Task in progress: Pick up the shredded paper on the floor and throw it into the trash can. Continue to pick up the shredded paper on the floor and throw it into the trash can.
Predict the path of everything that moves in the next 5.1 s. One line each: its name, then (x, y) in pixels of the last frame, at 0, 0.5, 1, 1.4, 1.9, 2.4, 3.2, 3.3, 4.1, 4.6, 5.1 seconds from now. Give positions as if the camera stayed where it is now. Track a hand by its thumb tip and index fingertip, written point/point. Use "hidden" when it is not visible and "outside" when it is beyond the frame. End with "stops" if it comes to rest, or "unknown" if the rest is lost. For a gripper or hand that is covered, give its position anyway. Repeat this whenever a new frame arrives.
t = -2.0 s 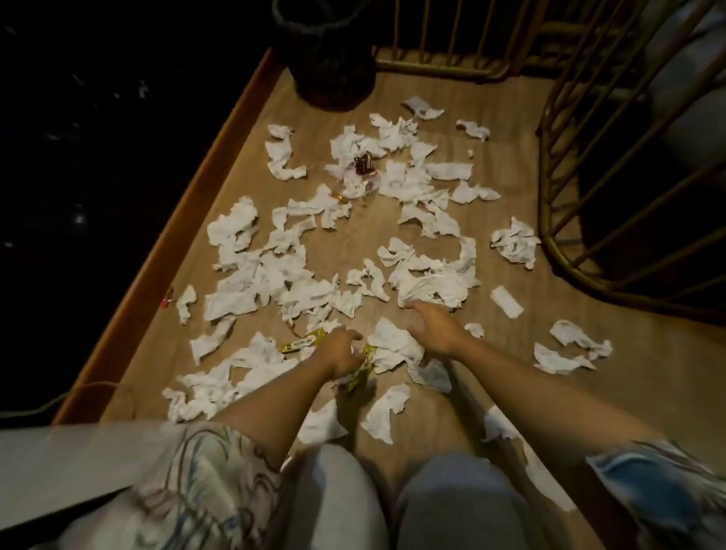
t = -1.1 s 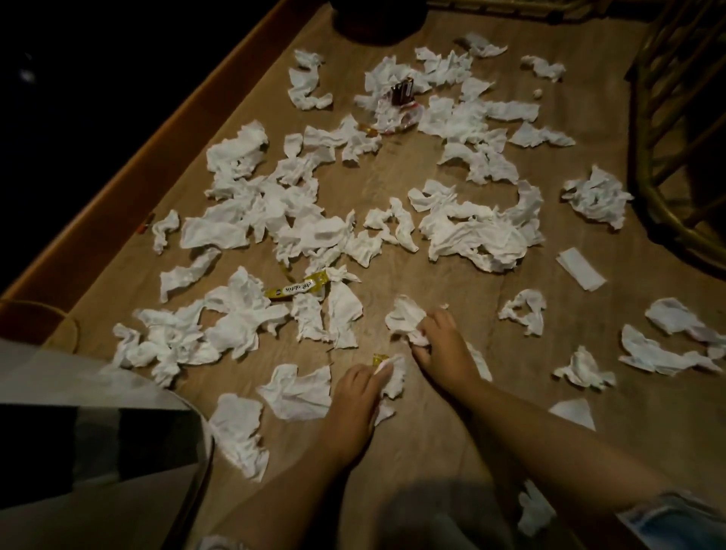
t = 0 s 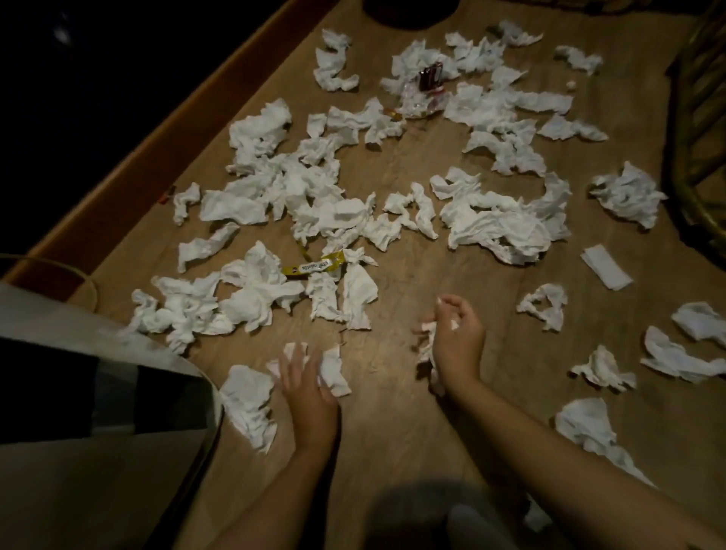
wad of white paper scraps: (320, 366) (244, 388) (290, 386) (402, 336) (482, 247) outside outside outside outside hidden hidden
wad of white paper scraps: (431, 346) (347, 274) (357, 325) (465, 331) (560, 301) outside outside outside outside hidden hidden
left hand: (321, 378)/(318, 349) (263, 387)/(263, 377) (304, 370)/(293, 365) (406, 336)/(414, 310) (483, 206)/(489, 241) (420, 8)/(414, 2) outside outside outside outside (413, 67)/(406, 44)
right hand: (440, 299)/(434, 299) (324, 260)/(335, 266) (357, 336)/(364, 338) (463, 325)/(449, 318) (578, 280)/(564, 292) outside outside outside outside outside (444, 37)/(458, 23)

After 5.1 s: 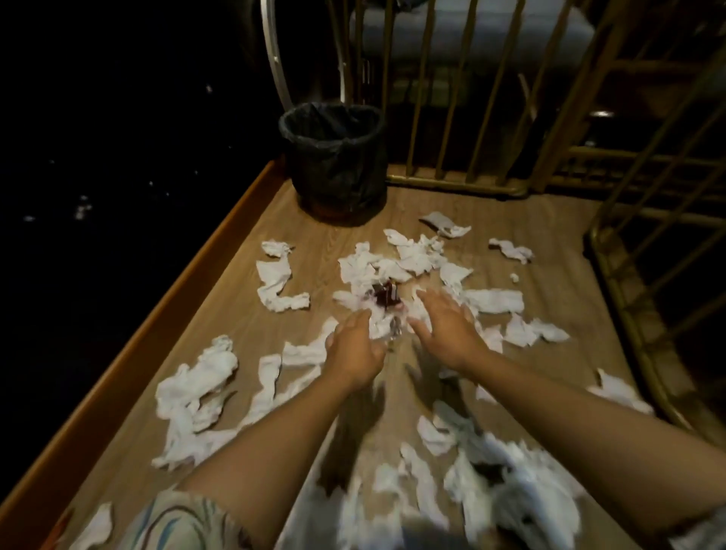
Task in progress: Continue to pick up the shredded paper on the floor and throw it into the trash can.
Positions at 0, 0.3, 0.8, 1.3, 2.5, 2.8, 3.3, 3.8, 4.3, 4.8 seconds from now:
wad of white paper scraps: outside outside outside outside outside outside (704, 507) outside (631, 514) (591, 495)
left hand: (383, 341)/(368, 307) (470, 458)/(454, 401) outside outside outside outside outside outside (657, 527)/(668, 520) (619, 507)/(638, 487)
right hand: (411, 312)/(418, 286) (507, 444)/(515, 394) outside outside outside outside outside outside outside outside/(706, 527)

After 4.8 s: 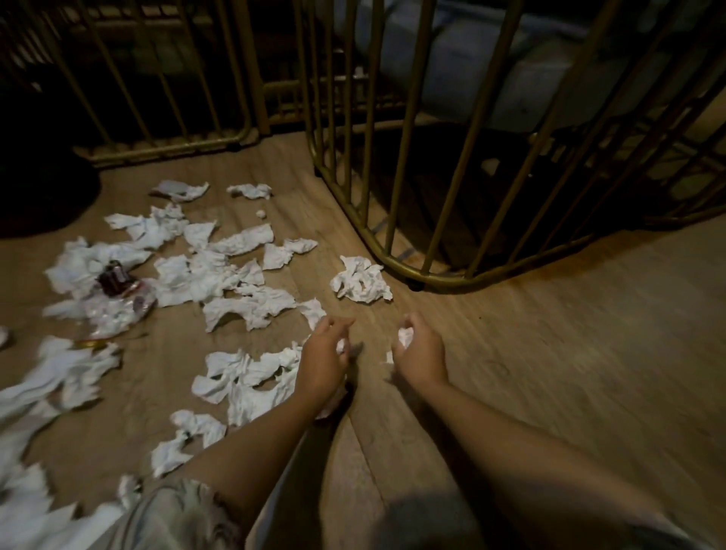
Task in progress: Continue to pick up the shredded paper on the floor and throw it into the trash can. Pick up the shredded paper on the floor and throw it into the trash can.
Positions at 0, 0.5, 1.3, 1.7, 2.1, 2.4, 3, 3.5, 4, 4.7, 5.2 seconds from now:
wad of white paper scraps: (340, 346) (157, 299) outside outside outside hidden hidden hidden hidden hidden hidden
wad of white paper scraps: (403, 340) (202, 228) (1, 146) outside outside hidden hidden hidden hidden hidden hidden
left hand: (347, 340)/(355, 318) (200, 293)/(193, 298) outside outside outside outside outside outside outside outside outside
right hand: (396, 338)/(398, 318) (252, 254)/(246, 242) (64, 184)/(38, 172) outside outside outside outside outside outside outside outside

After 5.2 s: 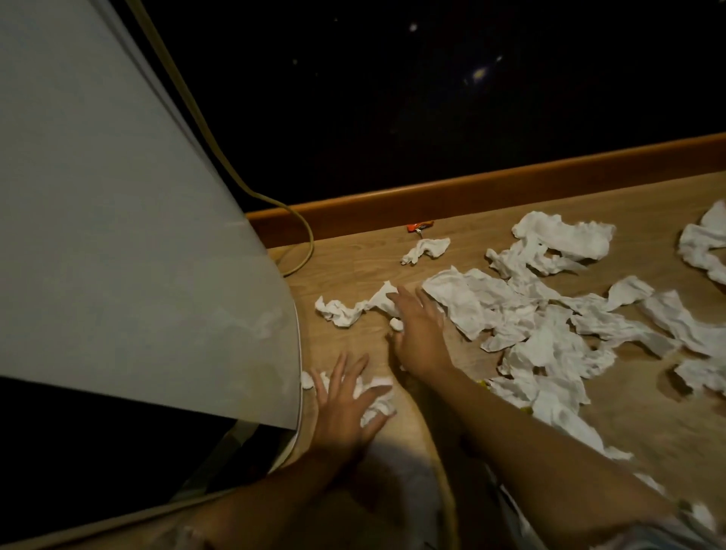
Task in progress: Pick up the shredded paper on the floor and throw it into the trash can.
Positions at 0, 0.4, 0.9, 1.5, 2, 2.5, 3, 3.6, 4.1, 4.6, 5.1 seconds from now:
wad of white paper scraps: (361, 397) (349, 328) (431, 260) outside outside outside outside hidden hidden hidden hidden
wad of white paper scraps: (396, 321) (402, 348) (497, 287) outside outside outside outside hidden hidden hidden hidden
left hand: (392, 411)/(391, 390) (356, 340)/(354, 321) (445, 266)/(435, 254) outside outside outside outside outside outside outside outside
right hand: (396, 328)/(390, 289) (400, 356)/(404, 343) (487, 295)/(485, 261) outside outside outside outside outside outside outside outside

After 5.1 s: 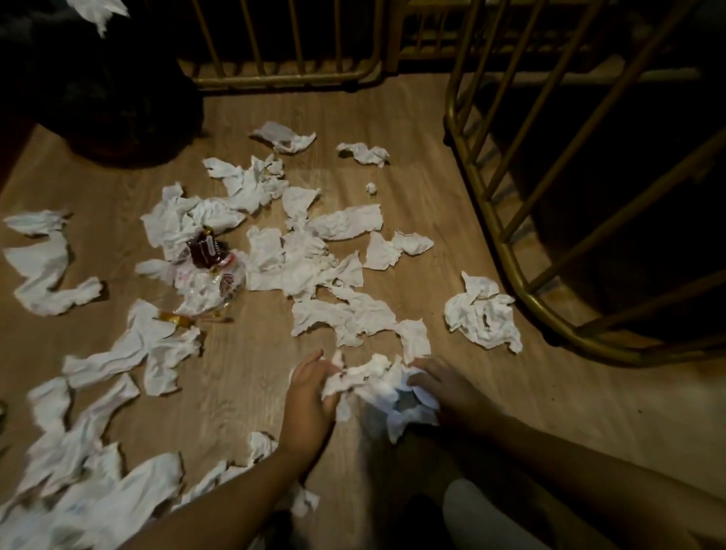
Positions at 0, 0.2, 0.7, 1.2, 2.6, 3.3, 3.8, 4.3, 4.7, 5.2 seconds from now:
wad of white paper scraps: (349, 380) (338, 345) (354, 364) (375, 400) outside outside outside outside stops
wad of white paper scraps: (403, 391) (424, 347) (404, 391) (436, 362) outside outside outside outside stops
wad of white paper scraps: (21, 548) (21, 548) (21, 548) (21, 548) (21, 548) (21, 548) (21, 548) (21, 548) (21, 548) outside
left hand: (341, 383)/(347, 370) (315, 345)/(329, 316) (372, 365)/(351, 371) (386, 402)/(391, 386) outside unknown
right hand: (409, 410)/(401, 378) (425, 349)/(412, 340) (396, 432)/(402, 384) (427, 374)/(417, 343) outside unknown

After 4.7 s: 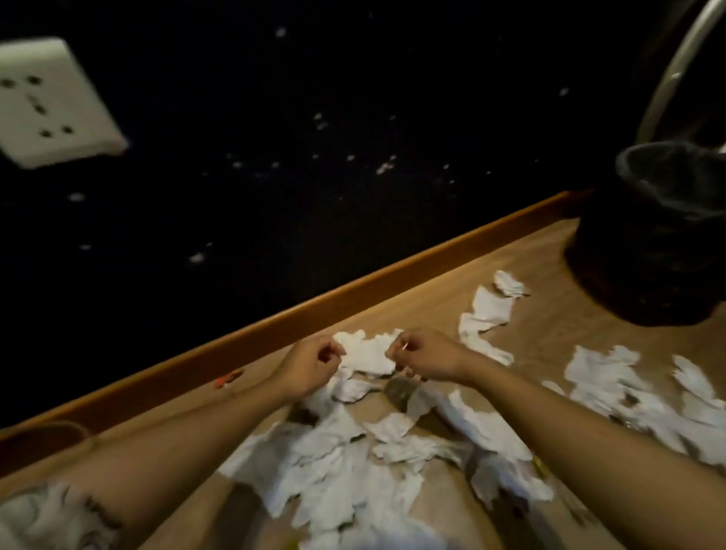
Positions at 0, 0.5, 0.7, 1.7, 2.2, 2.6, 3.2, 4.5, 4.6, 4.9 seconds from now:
wad of white paper scraps: (267, 463) (282, 460) (277, 436) (250, 411) (259, 417) (361, 343) (569, 280) (693, 186) (686, 193) (686, 193)
wad of white paper scraps: (335, 459) (321, 465) (333, 448) (338, 400) (359, 400) (434, 348) (628, 265) outside outside outside
left hand: (338, 358)/(345, 357) (300, 486)/(297, 469) (287, 446)/(283, 442) (273, 394)/(273, 396) (275, 409)/(271, 398) (378, 339)/(379, 321) (606, 262)/(610, 247) (689, 169)/(653, 160) (690, 184)/(656, 158) (627, 213)/(614, 207)
right hand: (388, 348)/(391, 360) (309, 492)/(323, 450) (358, 454)/(340, 440) (343, 399)/(341, 380) (398, 348)/(369, 356) (458, 301)/(443, 308) (670, 229)/(610, 232) outside outside (688, 237)/(677, 221)

